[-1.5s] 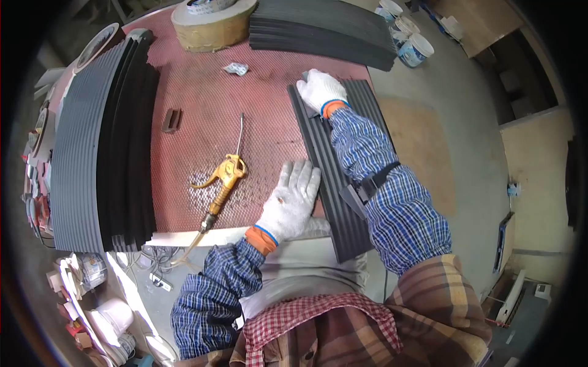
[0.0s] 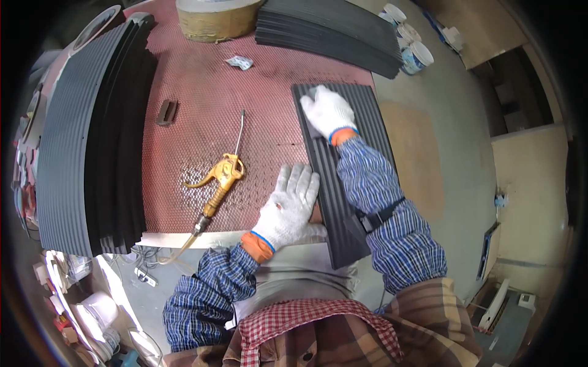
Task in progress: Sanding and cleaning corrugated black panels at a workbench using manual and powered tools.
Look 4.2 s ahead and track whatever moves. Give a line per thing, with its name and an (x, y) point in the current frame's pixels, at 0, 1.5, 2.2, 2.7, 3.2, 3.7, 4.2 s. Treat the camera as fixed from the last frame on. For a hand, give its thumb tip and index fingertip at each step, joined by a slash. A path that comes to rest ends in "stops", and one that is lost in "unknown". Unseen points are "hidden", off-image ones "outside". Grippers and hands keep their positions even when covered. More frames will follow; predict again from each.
yellow air blow gun: (225, 174) (225, 174) (224, 176) (209, 158) (338, 256) (343, 266) (208, 167)
purple-gray sanding sponge: hidden (333, 254) (365, 239) (384, 224) (408, 230) (414, 230) (420, 217)
small olive-gray sandpaper piece: (311, 94) hidden hidden (197, 146) stops
left hand: (323, 229)/(312, 173) (311, 228)/(320, 226) (211, 147)/(224, 139) (205, 182)/(200, 153) (336, 267)/(342, 248) (334, 272)/(340, 257) (218, 186)/(196, 164)
right hand: (305, 97)/(316, 95) (356, 246)/(340, 227) (398, 237)/(374, 226) (409, 234)/(396, 215) (423, 240)/(417, 226) (429, 238)/(419, 224) (414, 222)/(426, 212)

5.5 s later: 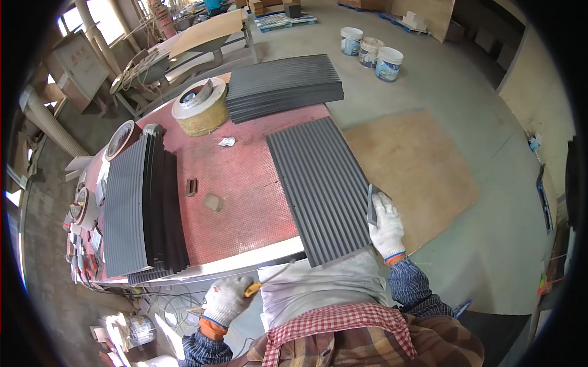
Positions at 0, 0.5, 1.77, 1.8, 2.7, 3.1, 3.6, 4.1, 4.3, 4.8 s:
yellow air blow gun: (252, 289) (224, 237) (206, 219) stops
purple-gray sanding sponge: (375, 205) (376, 204) (328, 155) (335, 158) (356, 208) (314, 128) (345, 218) (303, 138) (314, 206) (281, 135)
left hand: (257, 292)/(250, 286) (235, 243)/(217, 227) (290, 185)/(280, 170) (287, 186)/(277, 171) (292, 180)/(284, 165) (296, 182)/(287, 166) (320, 249)/(306, 225) (334, 266)/(318, 236) (332, 266)/(318, 239) (338, 271)/(329, 245)
right hand: (371, 219)/(376, 195) (371, 222)/(375, 195) (334, 164)/(330, 145) (337, 174)/(332, 153) (354, 230)/(350, 203) (308, 139)/(311, 125) (344, 243)/(337, 216) (297, 151)/(297, 136) (316, 222)/(308, 202) (279, 144)/(278, 133)

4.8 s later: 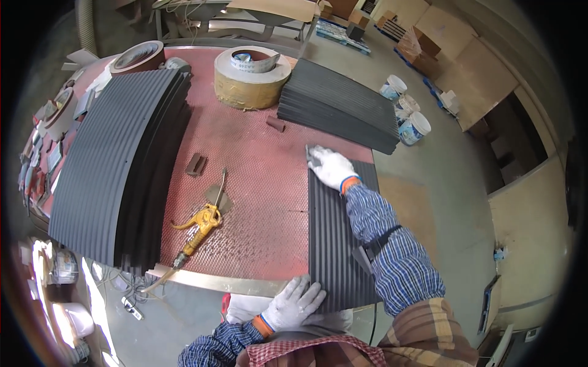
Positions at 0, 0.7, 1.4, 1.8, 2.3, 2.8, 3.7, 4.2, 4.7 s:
purple-gray sanding sponge: (315, 156) (318, 193) (331, 277) (322, 156) (341, 276) (338, 159) (345, 163) (361, 272) (355, 163)
right hand: (310, 165)/(311, 150) (311, 206)/(312, 187) (323, 297)/(324, 272) (316, 162)/(321, 150) (335, 294)/(335, 274) (329, 170)/(335, 157) (338, 172)/(341, 159) (353, 288)/(355, 267) (348, 170)/(352, 158)

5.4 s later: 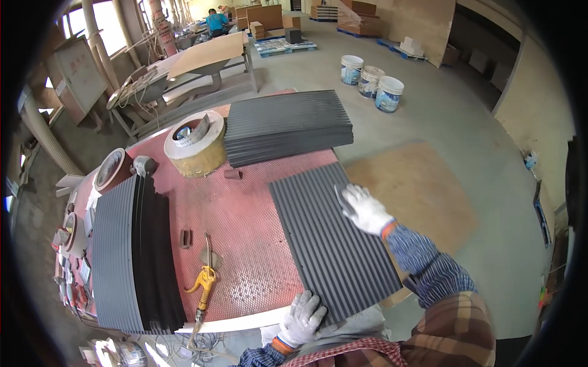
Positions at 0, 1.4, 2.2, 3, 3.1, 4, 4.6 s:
corrugated black panel: (331, 240) (331, 240) (331, 240) (342, 239) (347, 239) (339, 236) (300, 249)
purple-gray sanding sponge: (347, 199) (342, 186) (331, 169) (422, 282) (423, 276) (402, 250) (260, 246)
left hand: (336, 325)/(324, 308) (331, 325)/(320, 302) (332, 328)/(321, 305) (342, 326)/(337, 305) (353, 329)/(351, 308) (274, 235)/(257, 229) (345, 327)/(340, 316)
right hand: (345, 212)/(345, 192) (339, 199)/(341, 183) (327, 175)/(329, 165) (418, 291)/(426, 272) (418, 284)/(427, 266) (391, 263)/(404, 244) (259, 270)/(253, 248)

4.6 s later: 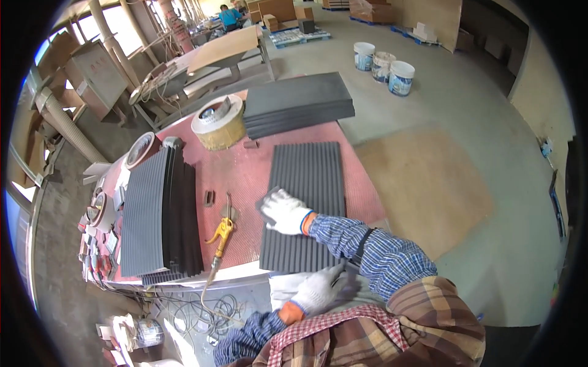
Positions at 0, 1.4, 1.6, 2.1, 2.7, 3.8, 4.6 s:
corrugated black panel: (305, 204) (290, 215) stops
purple-gray sanding sponge: (272, 205) (282, 258) (279, 246) (279, 241) (283, 247) (307, 217) (281, 253)
left hand: (345, 280)/(342, 271) (281, 273)/(288, 274) (284, 273)/(290, 274) (285, 275)/(292, 275) (282, 275)/(290, 275) (272, 277)/(281, 280) (273, 286)/(280, 285)
right hand: (270, 226)/(267, 207) (295, 273)/(275, 263) (289, 263)/(270, 256) (290, 256)/(273, 249) (293, 264)/(275, 255) (311, 234)/(297, 217) (293, 269)/(273, 258)

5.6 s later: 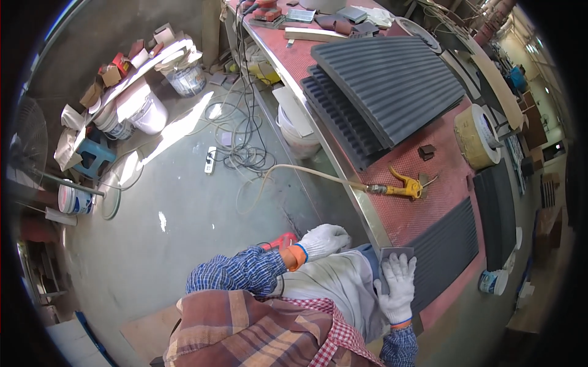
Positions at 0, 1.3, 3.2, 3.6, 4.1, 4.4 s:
purple-gray sanding sponge: (396, 266) (417, 258) (415, 284) (421, 288) (459, 244) (463, 231)
gray and red power sander: (265, 11) (265, 11) (265, 11) (261, 6) (178, 43) (208, 108)
left hand: (348, 239)/(344, 243) (224, 101)/(229, 102) outside/(255, 3) (257, 16)/(264, 23) (179, 60)/(194, 66) (161, 144)/(175, 155)
right hand: (379, 282)/(385, 264) (398, 262)/(421, 251) (399, 282)/(421, 284) (408, 287)/(430, 288) (445, 253)/(466, 245) (448, 243)/(473, 231)

